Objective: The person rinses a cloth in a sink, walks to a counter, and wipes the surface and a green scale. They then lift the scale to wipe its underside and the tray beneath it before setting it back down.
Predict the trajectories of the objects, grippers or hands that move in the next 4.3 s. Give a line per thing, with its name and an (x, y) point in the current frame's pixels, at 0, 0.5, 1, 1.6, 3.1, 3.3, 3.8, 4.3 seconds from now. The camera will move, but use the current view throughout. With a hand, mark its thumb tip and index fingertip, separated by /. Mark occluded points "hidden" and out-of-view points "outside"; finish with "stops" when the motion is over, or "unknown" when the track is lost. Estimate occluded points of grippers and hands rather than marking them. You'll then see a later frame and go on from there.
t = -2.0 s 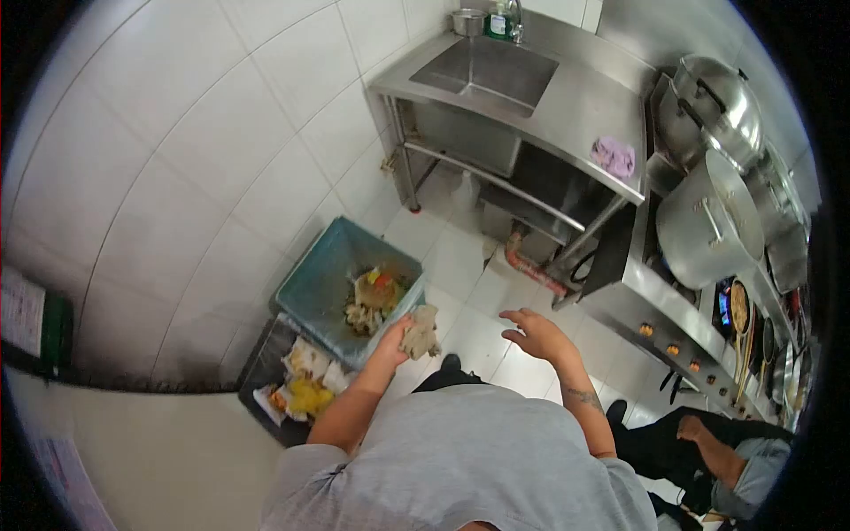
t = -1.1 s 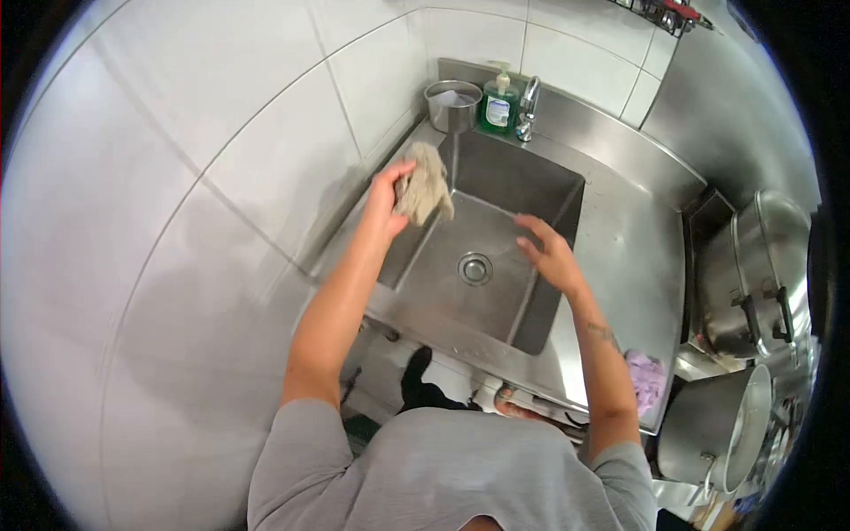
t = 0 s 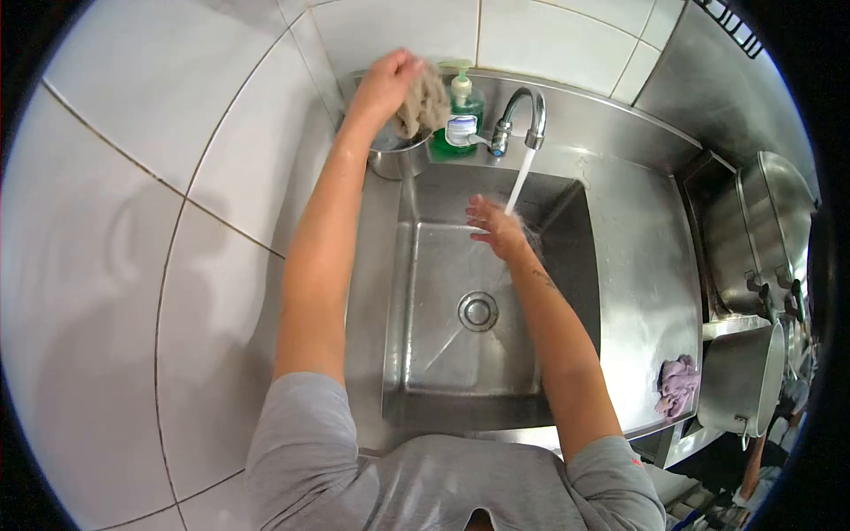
beige cloth: (422, 104) (458, 270) (500, 235) (461, 259) (453, 179) (458, 228) (466, 273) (465, 279)
left hand: (424, 69)/(415, 75) (509, 241)/(501, 239) (514, 227)/(507, 226) (460, 214)/(456, 220) (450, 137)/(448, 146) (462, 210)/(456, 220) (476, 246)/(476, 251) (467, 247)/(468, 254)
right hand: (477, 194)/(472, 198) (491, 229)/(474, 225) (519, 225)/(502, 222) (468, 232)/(456, 233) (472, 161)/(451, 169) (466, 221)/(449, 234) (481, 241)/(466, 250) (491, 241)/(482, 231)

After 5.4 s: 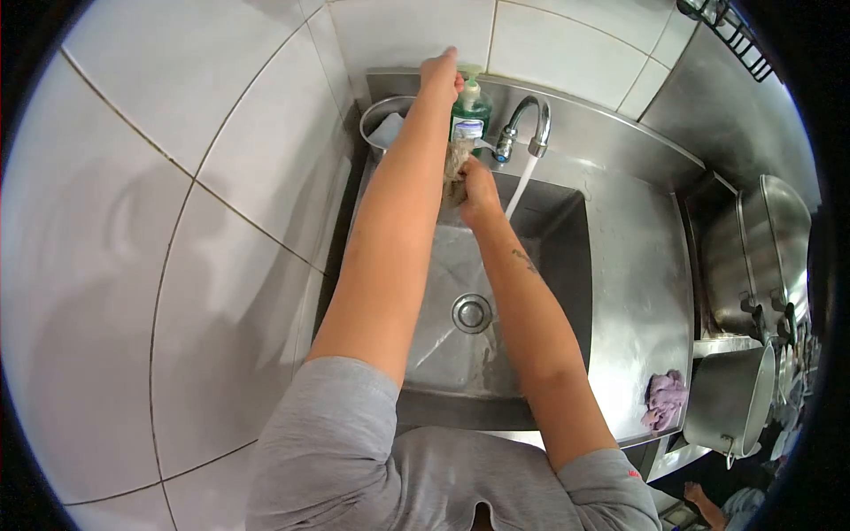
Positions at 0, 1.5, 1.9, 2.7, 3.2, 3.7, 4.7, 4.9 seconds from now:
beige cloth: (457, 173) (478, 273) (494, 258) (477, 285) (465, 269) (460, 307) (461, 255) (457, 263)
left hand: (448, 52)/(453, 66) (494, 228)/(489, 226) (496, 229)/(486, 224) (494, 236)/(491, 232) (451, 244)/(450, 243) (465, 263)/(456, 260) (451, 231)/(454, 227) (442, 251)/(447, 250)
right hand: (459, 163)/(446, 154) (490, 240)/(481, 245) (498, 235)/(490, 234) (481, 263)/(478, 260) (479, 246)/(479, 242) (468, 268)/(457, 275) (466, 242)/(463, 239) (475, 239)/(468, 239)

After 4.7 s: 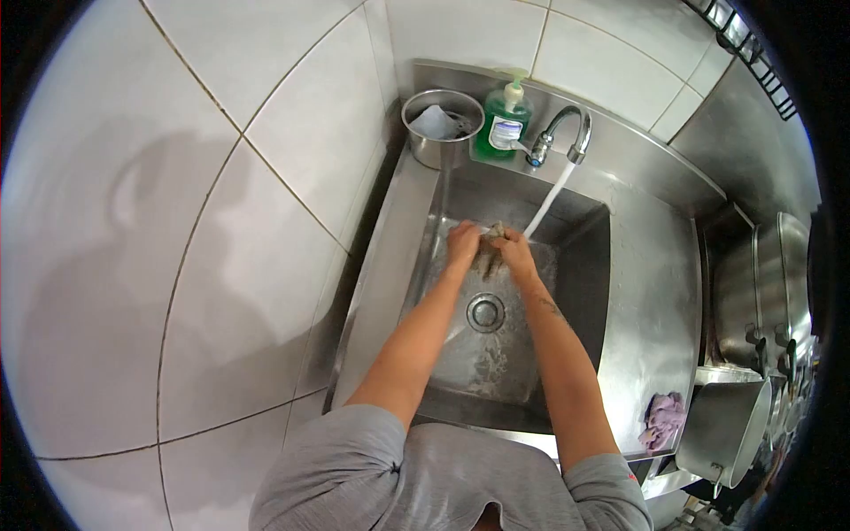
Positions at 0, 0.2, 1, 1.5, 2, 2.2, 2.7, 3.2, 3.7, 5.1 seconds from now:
beige cloth: (490, 250) (485, 258) (507, 259) (480, 258) stops
left hand: (479, 227)/(481, 224) (467, 246)/(471, 247) (531, 234)/(518, 233) (525, 221)/(530, 226) (535, 293)/(506, 274) (529, 257)/(524, 263) (506, 235)/(508, 249) (484, 248)/(490, 260) (506, 272)/(514, 281) (486, 280)/(484, 277)
right hand: (493, 239)/(490, 237) (502, 237)/(495, 237) (521, 238)/(509, 243) (541, 229)/(524, 224) (499, 254)/(499, 250) (519, 250)/(507, 245) (469, 270)/(486, 247) (469, 262)/(478, 258) (515, 236)/(502, 225) (495, 284)/(491, 289)

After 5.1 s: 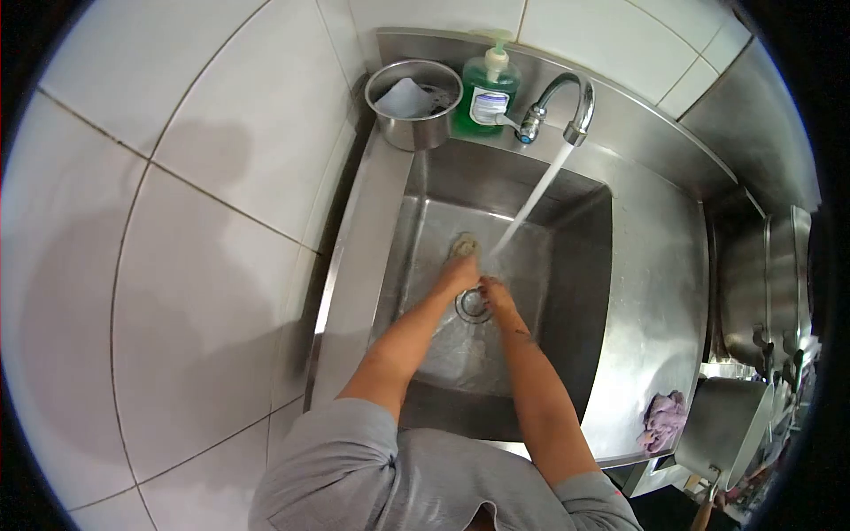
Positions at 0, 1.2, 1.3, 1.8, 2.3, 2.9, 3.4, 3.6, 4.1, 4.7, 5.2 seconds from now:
beige cloth: (464, 248) (487, 283) (485, 263) (493, 279) (497, 272) (500, 266) (486, 271) (470, 310) (484, 291) (493, 287) hidden
left hand: (473, 270)/(472, 266) (485, 250)/(479, 240) (505, 268)/(492, 249) (502, 251)/(500, 247) (524, 216)/(522, 211) (524, 213)/(517, 214) (503, 272)/(494, 257) (482, 255)/(475, 250) (484, 233)/(474, 231) (528, 210)/(525, 207) (520, 217)/(520, 217)
right hand: (484, 274)/(480, 279) (496, 240)/(486, 237) (494, 247)/(481, 245) (517, 256)/(502, 254) (492, 239)/(491, 226) (496, 231)/(502, 221) (484, 254)/(479, 254) (471, 265)/(464, 267) (485, 249)/(474, 258) (497, 227)/(508, 215) (501, 224)/(503, 220)

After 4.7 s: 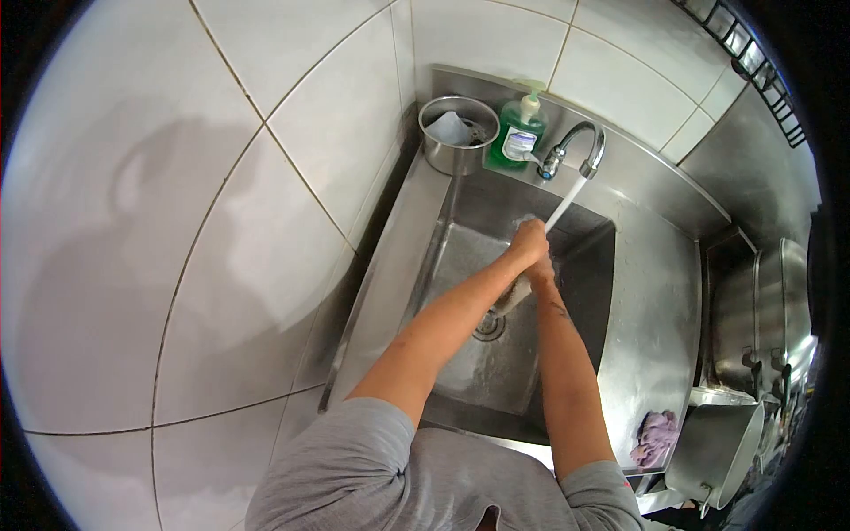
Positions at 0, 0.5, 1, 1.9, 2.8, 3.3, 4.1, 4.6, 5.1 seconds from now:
beige cloth: (513, 293) hidden hidden (517, 283) (492, 298) (512, 275) (502, 256) (500, 299) (515, 278)
left hand: (544, 235)/(541, 232) (537, 240)/(536, 240) (512, 266)/(504, 261) (546, 238)/(544, 236) (500, 254)/(494, 253) (537, 242)/(530, 239) (494, 243)/(491, 244) (505, 258)/(501, 258) (546, 238)/(547, 242)
right hand: (516, 248)/(526, 240) (517, 250)/(519, 246) (510, 260)/(504, 256) (511, 239)/(517, 233) (493, 273)/(492, 271) (513, 262)/(513, 254) (509, 254)/(507, 246) (509, 262)/(495, 265) (515, 260)/(515, 257)

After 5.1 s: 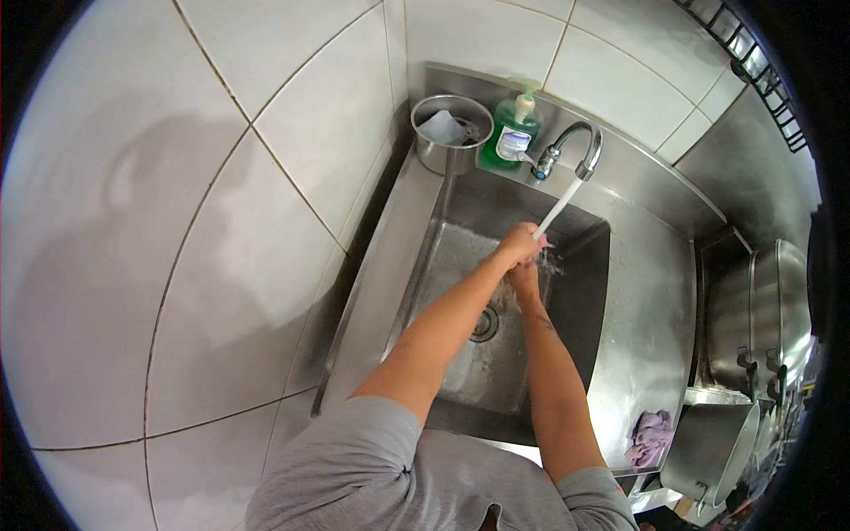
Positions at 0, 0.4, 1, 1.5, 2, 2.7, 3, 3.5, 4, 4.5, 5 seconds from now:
beige cloth: (509, 279) (501, 286) (500, 288) (510, 263) (502, 285) (494, 301) (479, 336) (484, 347) (506, 354) (522, 365) (587, 425)
chrome faucet lever: (527, 159) (527, 159) (534, 161) (545, 160) (545, 160) (545, 160) (545, 160) (545, 160) (545, 160) (545, 160) hidden
left hand: (540, 239)/(541, 243) (548, 248)/(546, 254) (541, 169)/(540, 153) (495, 281)/(495, 257) (488, 285)/(493, 280) (468, 281)/(477, 289) (483, 326)/(495, 333) (501, 353)/(496, 351) (512, 370)/(504, 365) (518, 382)/(510, 378) (482, 330)/(476, 323)
right hand: (509, 260)/(508, 258) (508, 250)/(514, 241) (501, 257)/(504, 255) (532, 254)/(523, 247) (511, 267)/(507, 264) (500, 284)/(499, 279) (474, 319)/(468, 308) (488, 313)/(481, 317) (511, 339)/(505, 340) (529, 349)/(526, 348) (613, 416)/(620, 396)

